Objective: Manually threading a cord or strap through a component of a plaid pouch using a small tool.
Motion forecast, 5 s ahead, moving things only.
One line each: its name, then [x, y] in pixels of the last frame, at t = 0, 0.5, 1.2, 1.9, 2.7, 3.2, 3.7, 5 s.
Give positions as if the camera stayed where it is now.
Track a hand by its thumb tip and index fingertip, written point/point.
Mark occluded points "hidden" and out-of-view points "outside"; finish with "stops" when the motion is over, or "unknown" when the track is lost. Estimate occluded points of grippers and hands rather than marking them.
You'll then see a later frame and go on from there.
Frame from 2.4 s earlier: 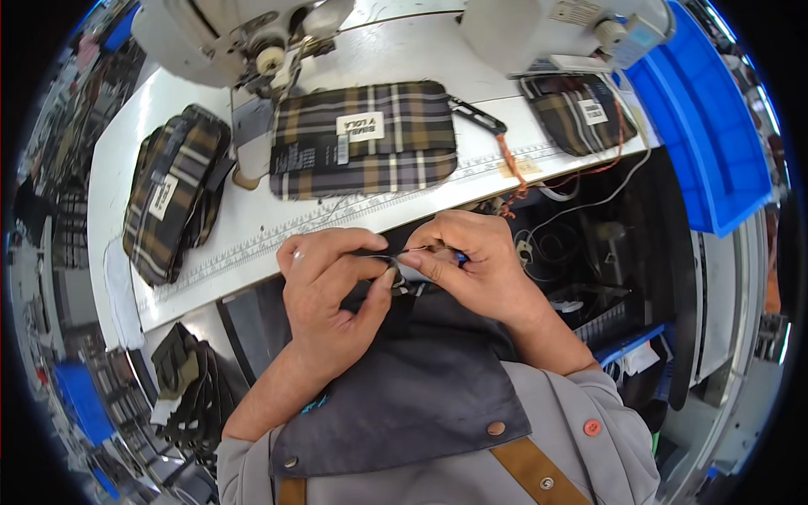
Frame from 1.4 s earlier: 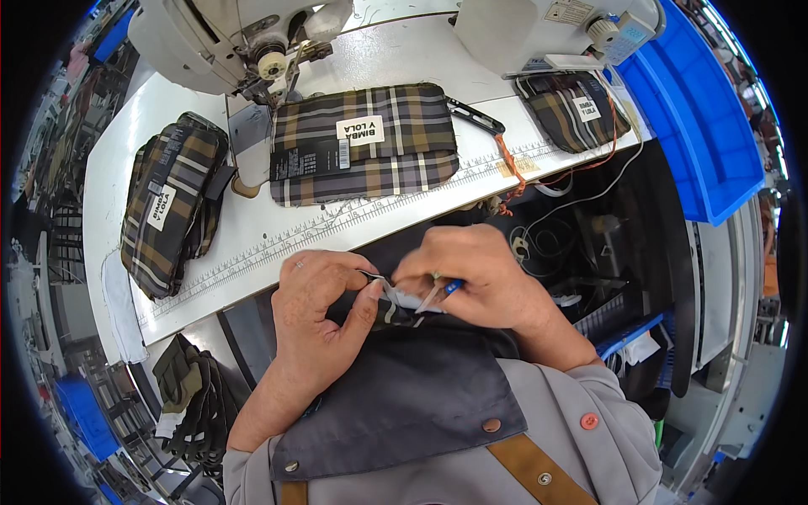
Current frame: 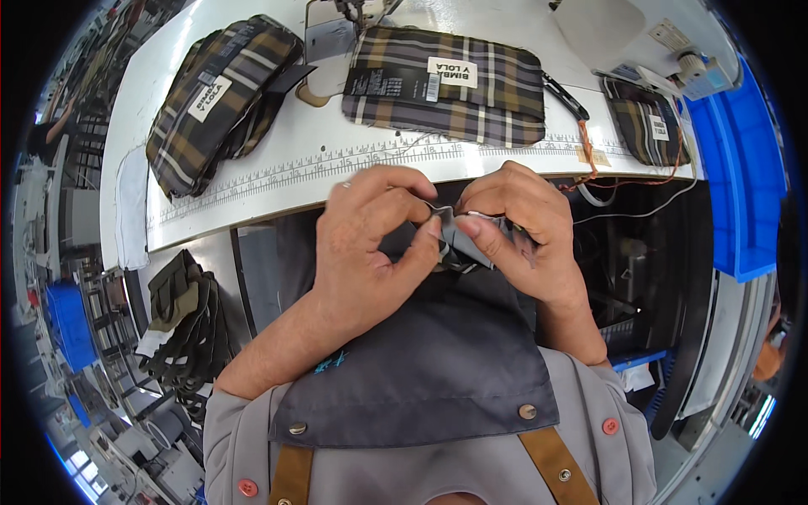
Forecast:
plaid fabric piece with grey-white lining: [452, 240] [447, 223] [451, 224] [453, 240] [449, 252] [442, 258] [442, 250] [456, 247]
thread snips with blue handle: [508, 227] [500, 256] [457, 226] [512, 234] [530, 224] [451, 230] [451, 226] [541, 221]
left hand: [427, 226]/[419, 224] [424, 223]/[415, 218] [427, 232]/[425, 229] [431, 243]/[429, 237] [427, 223]/[414, 225] [422, 230]/[418, 229] [425, 233]/[421, 232] [416, 258]/[412, 252]
right hand: [458, 226]/[464, 204] [461, 295]/[472, 246] [461, 231]/[456, 228] [473, 228]/[468, 210] [498, 222]/[495, 202] [454, 243]/[454, 222] [452, 240]/[449, 221] [517, 205]/[513, 195]

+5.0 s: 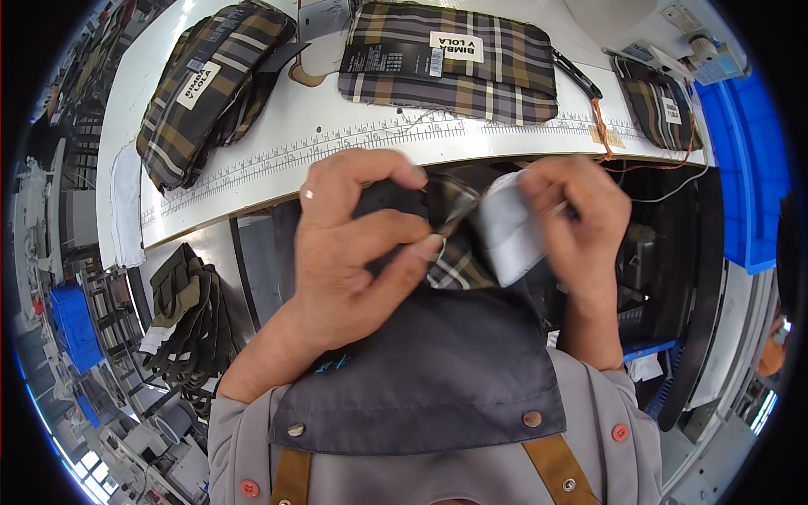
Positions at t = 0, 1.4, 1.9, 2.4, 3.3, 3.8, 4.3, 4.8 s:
plaid fabric piece with grey-white lining: [465, 234] [452, 256] [458, 259] [465, 251] [461, 243] [461, 239] [467, 240] [472, 239]
thread snips with blue handle: [555, 206] [472, 221] [465, 217] [553, 235] [507, 285] [480, 213] [475, 211] [567, 217]
left hand: [421, 246]/[417, 239] [440, 217]/[440, 211] [441, 224]/[443, 221] [445, 234]/[448, 227] [459, 212]/[447, 206] [455, 215]/[449, 211] [459, 223]/[453, 220] [452, 234]/[441, 231]
right hand: [529, 188]/[526, 177] [468, 234]/[470, 206] [470, 227]/[468, 218] [501, 212]/[506, 201] [489, 317]/[484, 265] [485, 227]/[482, 208] [480, 226]/[481, 219] [525, 194]/[529, 189]

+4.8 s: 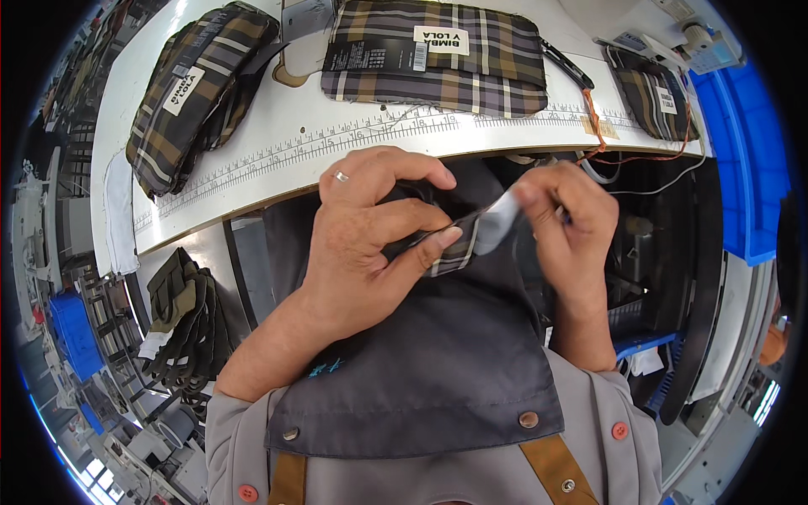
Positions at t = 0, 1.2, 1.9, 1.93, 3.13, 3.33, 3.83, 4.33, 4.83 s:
plaid fabric piece with grey-white lining: [462, 237] [452, 236] [465, 207] [465, 207] [434, 284] [438, 270] [445, 238] [457, 247] [442, 238]
thread snips with blue handle: [561, 212] [470, 219] [462, 217] [462, 216] [463, 296] [445, 323] [582, 218] [605, 229] [475, 270]
left hand: [441, 232]/[430, 230] [439, 221]/[435, 217] [441, 226]/[438, 223] [442, 228]/[438, 224] [432, 254]/[416, 252] [439, 264]/[418, 265] [410, 251]/[375, 259] [419, 218]/[409, 215] [417, 223]/[413, 216]
right hand: [517, 190]/[520, 184] [476, 230]/[468, 219] [469, 228]/[468, 226] [469, 227]/[467, 227] [424, 280]/[445, 262] [415, 297]/[444, 280] [535, 192]/[545, 207] [561, 213]/[562, 221] [463, 299]/[455, 268]

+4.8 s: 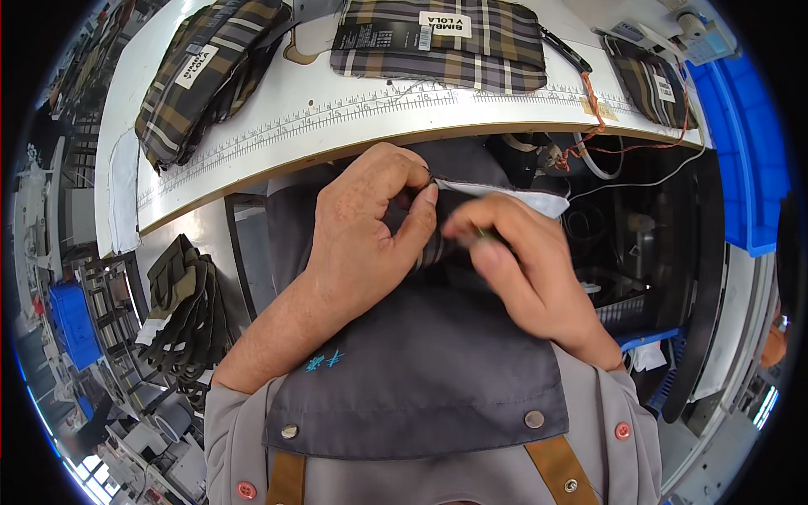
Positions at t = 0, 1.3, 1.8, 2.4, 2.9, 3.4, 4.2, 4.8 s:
plaid fabric piece with grey-white lining: [448, 208] [456, 230] [453, 219] [443, 221] [440, 223] [448, 231] [451, 209] [460, 189]
thread snips with blue handle: [482, 236] [493, 210] [537, 204] [462, 200] [457, 201] [459, 202] [525, 209] [474, 244]
left hand: [423, 194]/[420, 185] [443, 226]/[442, 219] [419, 212]/[413, 202] [433, 199]/[426, 194] [436, 206]/[429, 202] [443, 222]/[439, 216] [436, 214]/[420, 206] [426, 196]/[422, 187]
right hand: [469, 265]/[462, 235] [467, 220]/[473, 200] [491, 186]/[501, 186] [459, 217]/[458, 193] [458, 213]/[458, 194] [460, 209]/[463, 205] [477, 191]/[488, 184] [456, 256]/[459, 218]

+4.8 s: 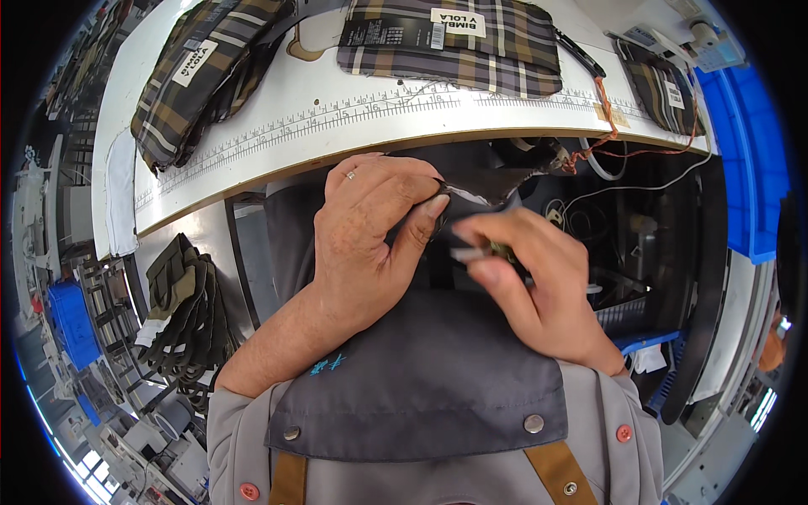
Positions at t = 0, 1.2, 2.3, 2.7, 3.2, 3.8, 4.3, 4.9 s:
plaid fabric piece with grey-white lining: [470, 196] [477, 189] [475, 208] [462, 190] [468, 180] [476, 182] [483, 186] [451, 252]
thread snips with blue handle: [485, 252] [467, 209] [548, 210] [469, 213] [466, 208] [473, 208] [479, 213] [536, 265]
left hand: [435, 202]/[431, 193] [447, 222]/[449, 216] [442, 201]/[439, 196] [436, 202]/[433, 195] [435, 206]/[434, 202] [451, 221]/[445, 216] [453, 226]/[451, 224] [413, 257]/[409, 253]
right hand: [467, 264]/[469, 226] [472, 220]/[465, 217] [499, 223]/[527, 164] [468, 227]/[461, 203] [468, 225]/[462, 205] [477, 215]/[463, 219] [480, 222]/[473, 226] [486, 238]/[489, 221]

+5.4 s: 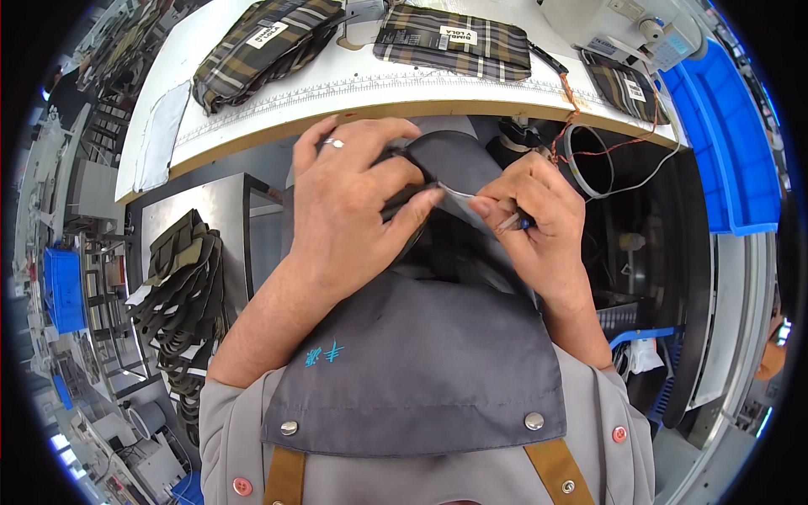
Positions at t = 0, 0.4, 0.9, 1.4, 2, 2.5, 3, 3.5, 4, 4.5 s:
plaid fabric piece with grey-white lining: [452, 208] [461, 214] [486, 195] [476, 194] [435, 225] [442, 208] [460, 156] [481, 132] [477, 153] [398, 163]
thread snips with blue handle: [515, 220] [557, 260] [480, 206] [495, 192] [515, 232] [526, 242] [452, 182] [471, 157] [508, 160] [470, 153]
left hand: [425, 194]/[411, 177] [441, 205]/[432, 203] [460, 211]/[455, 206] [455, 211]/[452, 210] [407, 217]/[388, 203] [413, 211]/[404, 206] [432, 180]/[429, 176] [453, 165]/[456, 153] [448, 173]/[450, 164] [382, 166]/[372, 155]
right hand: [477, 204]/[487, 194] [514, 257]/[523, 223] [490, 213]/[468, 223] [499, 202]/[484, 207] [476, 215]/[482, 211] [488, 221]/[495, 191] [457, 188]/[450, 194] [473, 161]/[471, 176] [472, 161]/[487, 139] [440, 155]/[442, 143]

